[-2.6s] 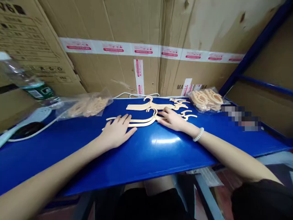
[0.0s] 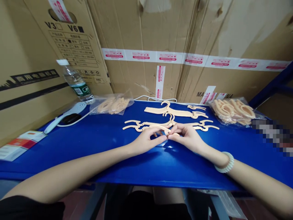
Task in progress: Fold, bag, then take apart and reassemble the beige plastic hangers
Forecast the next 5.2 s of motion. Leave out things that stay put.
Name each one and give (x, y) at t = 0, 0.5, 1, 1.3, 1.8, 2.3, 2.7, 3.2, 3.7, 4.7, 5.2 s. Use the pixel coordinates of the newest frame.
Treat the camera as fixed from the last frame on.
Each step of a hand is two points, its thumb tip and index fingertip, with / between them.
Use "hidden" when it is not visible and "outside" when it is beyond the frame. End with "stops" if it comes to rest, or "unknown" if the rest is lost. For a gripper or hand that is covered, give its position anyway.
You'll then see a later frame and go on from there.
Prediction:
beige plastic folding hanger: (168, 111) (168, 111) (168, 111) (168, 111) (169, 111) (176, 102) (177, 107) (178, 108) (176, 111) (177, 99) (170, 118)
small beige hanger end piece: (163, 129) (149, 116) (137, 106) (137, 107) (133, 108) (133, 107) (136, 107) (137, 107) (136, 109) (128, 109) (131, 132)
left hand: (167, 137)/(170, 133) (155, 118)/(154, 122) (141, 106)/(140, 109) (145, 107)/(140, 109) (145, 112)/(143, 109) (145, 110)/(142, 110) (147, 110)/(144, 112) (147, 112)/(144, 112) (146, 115)/(142, 114) (145, 108)/(139, 111) (169, 169)/(173, 165)
right hand: (168, 137)/(170, 135) (187, 117)/(184, 115) (186, 118)/(186, 119) (189, 116)/(190, 117) (184, 119)/(185, 120) (192, 110)/(193, 110) (191, 113)/(188, 113) (192, 111)/(190, 112) (191, 114)/(188, 114) (189, 115)/(189, 110) (186, 127)/(188, 126)

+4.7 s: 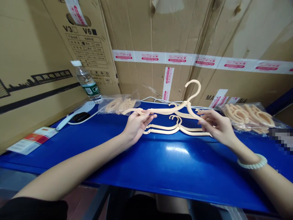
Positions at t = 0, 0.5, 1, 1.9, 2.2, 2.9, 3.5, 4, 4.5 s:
beige plastic folding hanger: (187, 103) (179, 123) (179, 132) (180, 129) stops
small beige hanger end piece: (136, 111) (138, 137) (141, 137) (142, 128) (142, 128) (137, 128) (137, 127) (140, 128) (140, 128)
left hand: (153, 111)/(147, 114) (177, 179)/(181, 174) (174, 166)/(175, 151) (174, 161)/(176, 147) (171, 153)/(171, 135) (158, 134)/(160, 124) (157, 133)/(161, 123) (162, 141)/(174, 139) (162, 140)/(173, 139)
right hand: (200, 120)/(199, 116) (195, 133)/(198, 133) (201, 141)/(202, 141) (210, 119)/(218, 123) (208, 127)/(199, 124) (201, 139)/(200, 132) (202, 139)/(200, 131) (229, 110)/(227, 114) outside

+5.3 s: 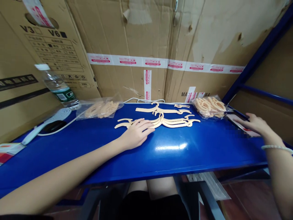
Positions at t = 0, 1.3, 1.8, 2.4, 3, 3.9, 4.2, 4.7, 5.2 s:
beige plastic folding hanger: (157, 109) (157, 109) (157, 109) (157, 109) (157, 108) (166, 96) (166, 106) (165, 108) (161, 113)
small beige hanger end piece: (181, 106) (178, 105) (176, 100) (143, 118) (123, 105) (117, 103) (127, 107) (127, 108) (125, 110)
left hand: (148, 133)/(155, 131) (154, 140)/(156, 141) (155, 143)/(162, 140) (150, 123)/(148, 124) (133, 106)/(130, 108) (132, 105)/(129, 105) (138, 110)/(135, 112) (138, 112)/(134, 113) (137, 113)/(132, 114)

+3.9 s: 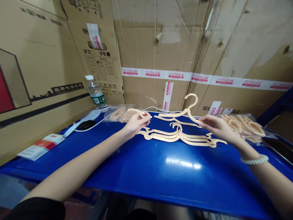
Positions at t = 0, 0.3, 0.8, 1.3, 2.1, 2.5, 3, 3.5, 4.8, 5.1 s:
beige plastic folding hanger: (187, 111) (187, 123) (186, 125) (182, 129) (183, 121) (187, 113) (179, 137) (180, 140) (180, 137) (180, 137)
small beige hanger end piece: (140, 113) (148, 118) (148, 119) (145, 120) (142, 119) (143, 119) (140, 145) (143, 139) (144, 133) (144, 133)
left hand: (153, 117)/(149, 117) (159, 124)/(155, 125) (158, 125)/(154, 126) (156, 126)/(152, 126) (155, 125)/(150, 125) (159, 127)/(159, 126) (175, 172)/(179, 161) (174, 171)/(176, 155) (172, 167)/(177, 159) (171, 167)/(177, 160)
right hand: (199, 124)/(198, 123) (199, 130)/(198, 129) (199, 129)/(198, 127) (199, 129)/(197, 129) (197, 131)/(195, 128) (201, 129)/(197, 123) (197, 146)/(197, 146) (198, 147)/(200, 148) (199, 131)/(207, 134) (202, 127)/(211, 133)

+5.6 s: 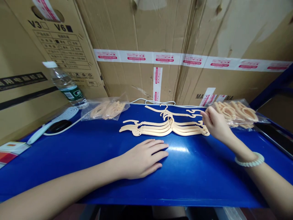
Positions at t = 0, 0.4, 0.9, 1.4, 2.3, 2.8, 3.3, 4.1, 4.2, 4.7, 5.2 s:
beige plastic folding hanger: (166, 111) (166, 111) (166, 111) (166, 111) (166, 111) (166, 111) (166, 111) (166, 111) (166, 110) (171, 102) (173, 106)
small beige hanger end piece: (194, 111) (194, 111) (194, 111) (194, 111) (194, 111) (190, 110) (196, 118) (132, 128) (132, 127) (119, 118) (116, 113)
left hand: (162, 166)/(169, 156) (162, 165)/(169, 156) (162, 165)/(169, 156) (162, 166)/(169, 156) (161, 166)/(168, 158) (161, 167)/(169, 158) (163, 158)/(170, 149) (153, 128)/(152, 134) (152, 126)/(150, 133) (144, 118)/(140, 119) (138, 112)/(134, 115)
right hand: (201, 112)/(208, 118) (203, 116)/(206, 115) (201, 117)/(204, 116) (207, 115)/(208, 114) (191, 106)/(193, 108) (190, 110)/(187, 109) (188, 113)/(186, 112) (188, 116)/(185, 115) (187, 116)/(185, 116) (194, 114)/(196, 114) (195, 117)/(195, 115)

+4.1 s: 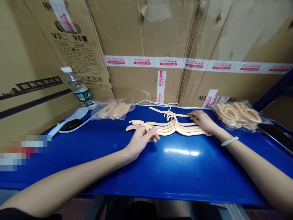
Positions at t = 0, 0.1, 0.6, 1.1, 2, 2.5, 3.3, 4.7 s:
beige plastic folding hanger: (176, 127) (176, 127) (176, 127) (176, 127) (176, 127) (176, 127) (176, 127) (172, 118)
beige plastic folding hanger: (176, 130) (176, 130) (176, 130) (176, 130) (176, 130) (176, 130) (176, 130) (172, 120)
beige plastic folding hanger: (169, 111) (169, 111) (175, 103) (178, 106) (180, 111) (174, 104) (176, 132) (173, 121)
beige plastic folding hanger: (176, 125) (176, 125) (176, 125) (176, 125) (176, 125) (176, 125) (176, 125) (172, 115)
beige plastic folding hanger: (175, 122) (175, 122) (175, 122) (175, 122) (175, 122) (175, 122) (175, 122) (172, 113)
small beige hanger end piece: (134, 128) (134, 128) (134, 128) (134, 128) (134, 128) (134, 128) (134, 128) (139, 116)
small beige hanger end piece: (142, 124) (142, 123) (132, 115) (131, 111) (135, 113) (129, 114) (136, 136) (139, 119)
left hand: (158, 126)/(157, 133) (157, 125)/(155, 132) (150, 117)/(146, 118) (144, 112)/(140, 115) (147, 120)/(142, 120) (143, 116)/(140, 116) (166, 156)/(167, 151) (159, 142)/(162, 131)
right hand: (191, 117)/(188, 116) (190, 117)/(188, 117) (197, 115)/(199, 114) (198, 117)/(197, 116) (199, 117)/(198, 115) (197, 119)/(197, 116) (206, 137)/(208, 136) (196, 123)/(197, 123)

